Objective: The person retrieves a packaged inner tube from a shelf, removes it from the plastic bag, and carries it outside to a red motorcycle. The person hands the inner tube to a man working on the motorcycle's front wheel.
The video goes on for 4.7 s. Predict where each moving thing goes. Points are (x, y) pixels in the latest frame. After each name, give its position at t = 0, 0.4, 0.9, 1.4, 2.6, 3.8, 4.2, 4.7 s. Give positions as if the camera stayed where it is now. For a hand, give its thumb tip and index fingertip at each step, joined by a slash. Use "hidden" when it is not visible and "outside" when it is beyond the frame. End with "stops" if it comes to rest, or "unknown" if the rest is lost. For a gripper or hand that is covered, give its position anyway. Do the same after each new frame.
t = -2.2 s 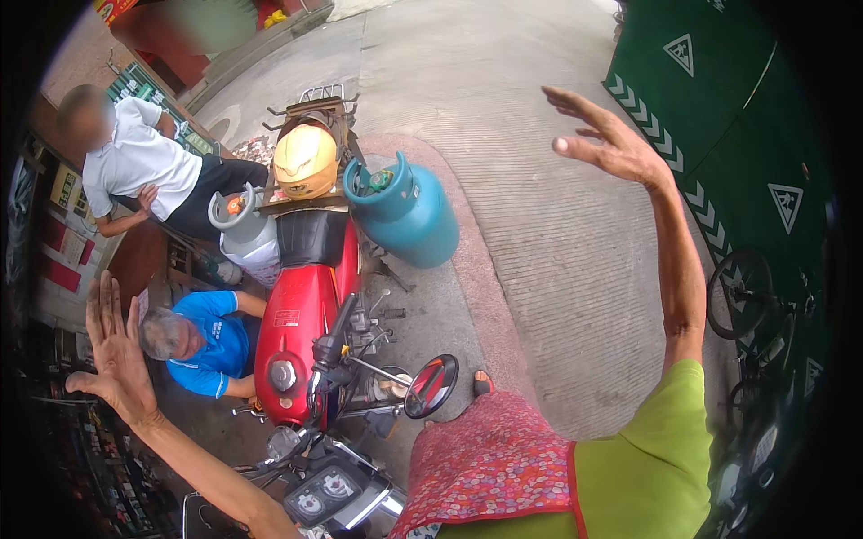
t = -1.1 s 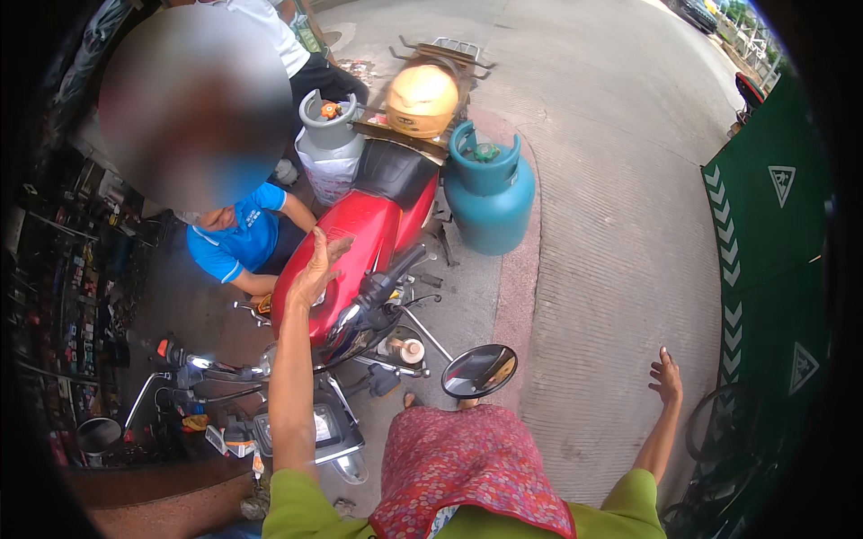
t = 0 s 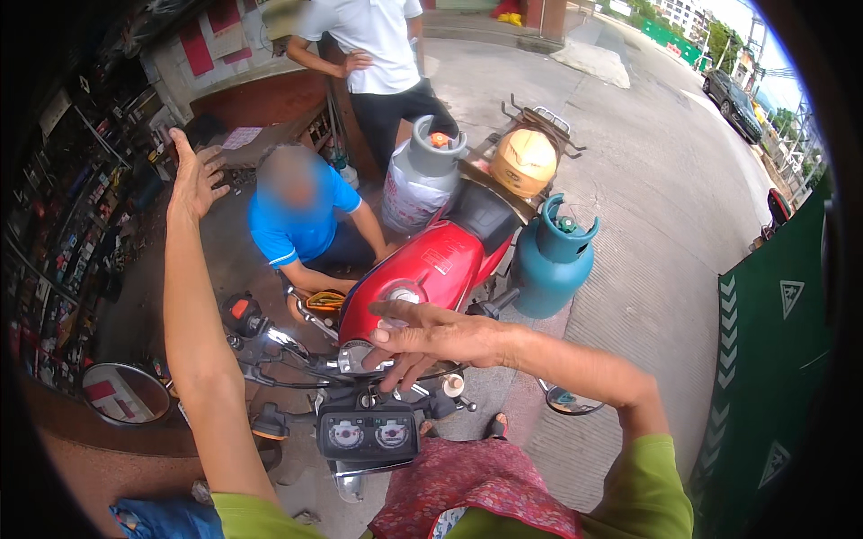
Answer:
left hand: (173, 129)/(215, 151) (224, 102)/(279, 133) (219, 88)/(289, 115) (91, 173)/(177, 162) (470, 442)/(475, 420) (459, 441)/(473, 433) (456, 442)/(469, 436) (455, 443)/(467, 440)
right hand: (376, 329)/(379, 315) (712, 270)/(686, 243) (769, 276)/(765, 255) (783, 275)/(786, 257) (484, 321)/(477, 301) (490, 316)/(481, 299) (481, 312)/(478, 301) (478, 311)/(479, 300)

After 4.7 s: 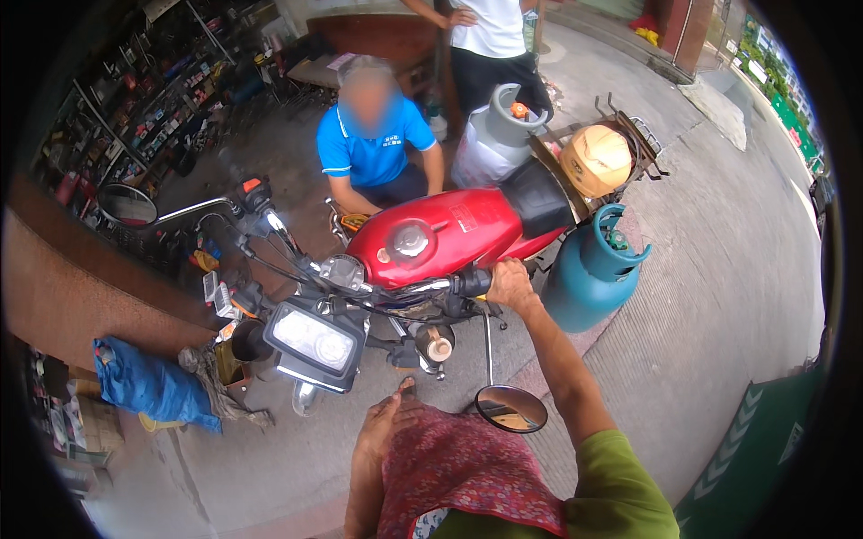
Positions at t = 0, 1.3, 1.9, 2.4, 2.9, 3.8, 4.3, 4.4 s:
left hand: (394, 394)/(409, 400) (260, 501)/(274, 498) (220, 485)/(234, 482) (184, 420)/(198, 422) (159, 317)/(168, 322) (175, 224)/(195, 233) (173, 116)/(193, 124) (186, 102)/(207, 110)
right hand: (485, 284)/(492, 274) (400, 447)/(410, 440) (349, 431)/(356, 425) (223, 343)/(229, 334) (208, 176)/(218, 156) (262, 123)/(288, 149) (371, 111)/(418, 133) (329, 119)/(373, 117)

